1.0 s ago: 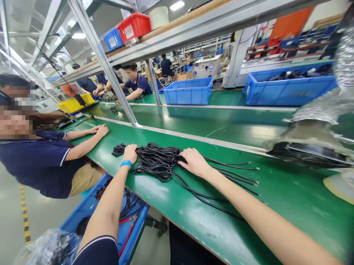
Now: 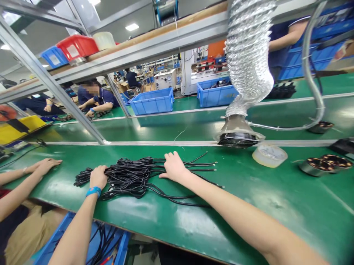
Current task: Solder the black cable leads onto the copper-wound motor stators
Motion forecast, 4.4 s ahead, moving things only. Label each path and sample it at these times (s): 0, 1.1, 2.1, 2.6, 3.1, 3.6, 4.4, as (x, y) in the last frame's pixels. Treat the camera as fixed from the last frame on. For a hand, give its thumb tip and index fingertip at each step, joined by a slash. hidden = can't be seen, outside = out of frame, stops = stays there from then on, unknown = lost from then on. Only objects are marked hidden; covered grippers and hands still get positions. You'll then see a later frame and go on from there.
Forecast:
bundle of black cables: (131, 177) (126, 178) (116, 238) (274, 226) stops
right hand: (158, 176)/(169, 166) (159, 188)/(157, 178) (235, 209)/(237, 206) outside outside outside outside

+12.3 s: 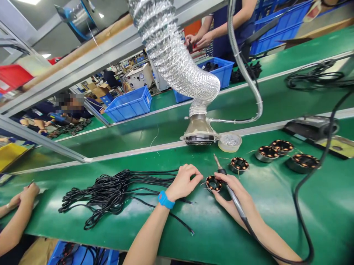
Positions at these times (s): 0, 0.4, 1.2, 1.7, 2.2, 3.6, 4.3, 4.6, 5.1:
copper-wound motor stator: (214, 183) (212, 183) (213, 183) (211, 182) (210, 183) (189, 172) (183, 174) (182, 173) (178, 174)
corded soldering iron: (233, 196) (231, 195) (232, 197) (228, 193) (228, 194) (200, 183) (191, 176) (190, 176) (184, 181)
thin solder wire: (155, 137) (155, 137) (155, 137) (155, 137) (146, 140) (161, 138) stops
left hand: (202, 176)/(201, 181) (205, 174)/(205, 180) (204, 182)/(204, 186) (183, 166)/(183, 171) (158, 155)/(160, 156) (176, 175)/(177, 175) (176, 172)/(177, 176) (175, 173)/(174, 173) (180, 177)/(179, 178)
right hand: (215, 187)/(214, 174) (213, 188)/(213, 175) (213, 187)/(213, 174) (211, 185)/(213, 171) (210, 186)/(214, 171) (187, 175)/(185, 164) (177, 171)/(178, 162) (177, 172)/(178, 164) (175, 172)/(171, 165)

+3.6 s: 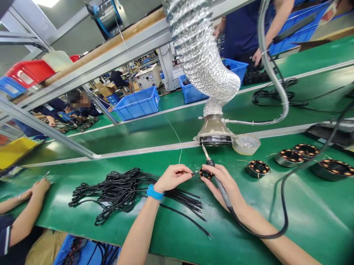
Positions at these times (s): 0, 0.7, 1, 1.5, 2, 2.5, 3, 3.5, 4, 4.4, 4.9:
copper-wound motor stator: (207, 174) (201, 175) (199, 175) (196, 175) (204, 174) stops
corded soldering iron: (220, 185) (210, 178) (209, 178) (204, 182) (211, 182) (237, 180) (234, 183) (234, 187) (234, 188) (238, 188) (238, 188)
left hand: (192, 176)/(193, 176) (193, 173)/(192, 177) (192, 173)/(189, 173) (196, 178)/(194, 179) (197, 176)/(195, 178) (194, 169)/(193, 171) stops
right hand: (205, 177)/(203, 165) (194, 172)/(195, 163) (194, 173)/(195, 165) (193, 173)/(189, 166) (200, 172)/(195, 165) (215, 169)/(208, 168) (214, 172)/(207, 173) (214, 176)/(207, 178) (214, 177)/(207, 178) (217, 176)/(210, 177) (217, 175)/(209, 177)

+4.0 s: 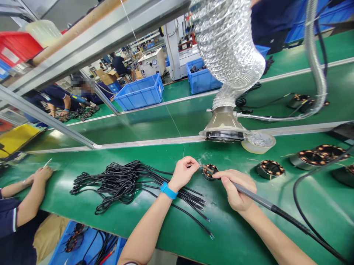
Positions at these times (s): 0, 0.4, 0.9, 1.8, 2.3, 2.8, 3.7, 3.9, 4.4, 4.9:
corded soldering iron: (247, 191) (252, 191) (251, 191) (212, 179) (213, 182) (248, 200) (248, 199) (252, 199) (251, 199) (227, 188)
thin solder wire: (180, 134) (180, 134) (179, 134) (177, 136) (173, 137) stops
right hand: (224, 177)/(215, 178) (227, 176)/(218, 177) (227, 176)/(217, 176) (204, 170)/(196, 160) (205, 174)/(196, 165) (229, 182)/(219, 187) (227, 181)/(217, 188) (231, 180)/(220, 186) (231, 180)/(219, 185) (211, 174)/(204, 168)

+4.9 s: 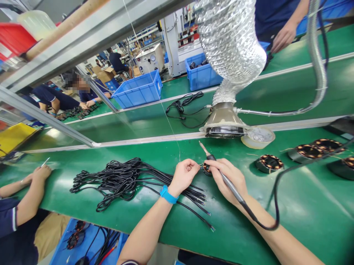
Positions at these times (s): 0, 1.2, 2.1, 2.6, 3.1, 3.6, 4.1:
corded soldering iron: (228, 182) (213, 182) (232, 183) (250, 208) (253, 209) (254, 208) (227, 184)
right hand: (212, 169)/(206, 163) (207, 173)/(196, 165) (216, 173)/(213, 165) (229, 188)/(218, 190) (232, 187)/(220, 189) (235, 186)/(221, 186) (214, 175)/(211, 166)

